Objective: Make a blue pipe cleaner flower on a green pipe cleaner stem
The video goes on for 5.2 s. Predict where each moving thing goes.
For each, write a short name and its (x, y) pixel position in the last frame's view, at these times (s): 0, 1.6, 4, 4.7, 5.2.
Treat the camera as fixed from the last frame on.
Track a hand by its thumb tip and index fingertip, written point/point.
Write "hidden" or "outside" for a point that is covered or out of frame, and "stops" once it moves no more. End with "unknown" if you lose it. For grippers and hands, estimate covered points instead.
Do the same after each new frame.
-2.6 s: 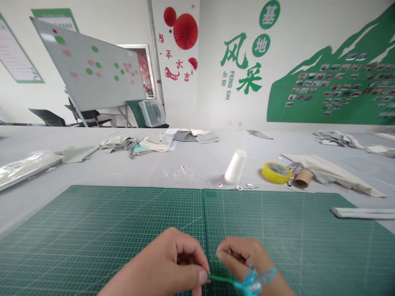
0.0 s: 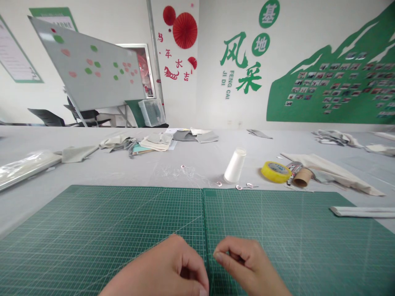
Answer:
blue pipe cleaner flower with green stem: hidden (220, 226) (219, 230) (207, 234) (201, 225)
left hand: outside (202, 234)/(198, 246) (197, 237)/(199, 245) (186, 236)/(183, 250) (182, 228)/(175, 242)

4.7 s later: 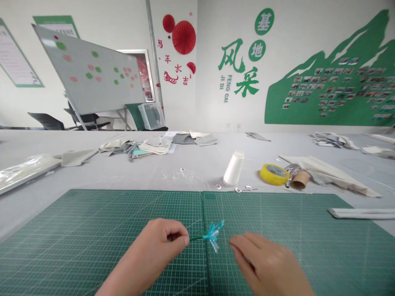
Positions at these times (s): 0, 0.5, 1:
blue pipe cleaner flower with green stem: (207, 237) (200, 228) (196, 235)
left hand: (186, 239)/(182, 253) (181, 231)/(175, 245) (177, 236)/(170, 250)
right hand: (238, 243)/(232, 254) (258, 252)/(251, 253) (246, 274)/(252, 282)

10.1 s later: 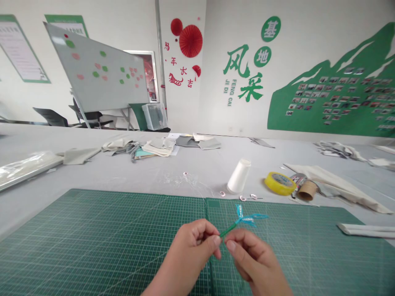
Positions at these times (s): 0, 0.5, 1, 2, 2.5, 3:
blue pipe cleaner flower with green stem: (238, 223) (234, 233) outside (220, 238) (222, 232) (241, 262)
left hand: (219, 240)/(219, 246) (217, 248)/(215, 255) outside (191, 243)/(192, 262) (199, 243)/(200, 257) (210, 266)/(211, 278)
right hand: (228, 239)/(225, 249) (222, 257)/(222, 269) (217, 266)/(220, 278) unknown

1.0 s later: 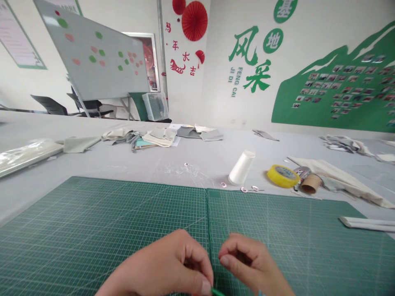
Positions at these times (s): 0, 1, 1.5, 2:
blue pipe cleaner flower with green stem: (218, 293) (221, 227) (224, 222) (243, 251)
left hand: (206, 291)/outside (192, 232)/(192, 250) (200, 232)/(201, 245) (212, 255)/(212, 266)

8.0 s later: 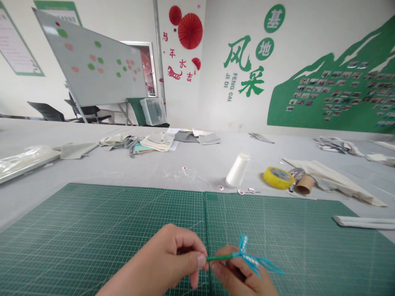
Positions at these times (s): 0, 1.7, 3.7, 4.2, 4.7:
blue pipe cleaner flower with green stem: (238, 255) (229, 234) (226, 232) (229, 232) (244, 287)
left hand: (204, 258)/(206, 274) (202, 245)/(201, 265) (200, 242)/(195, 263) (202, 243)/(203, 253) (204, 278)/outside

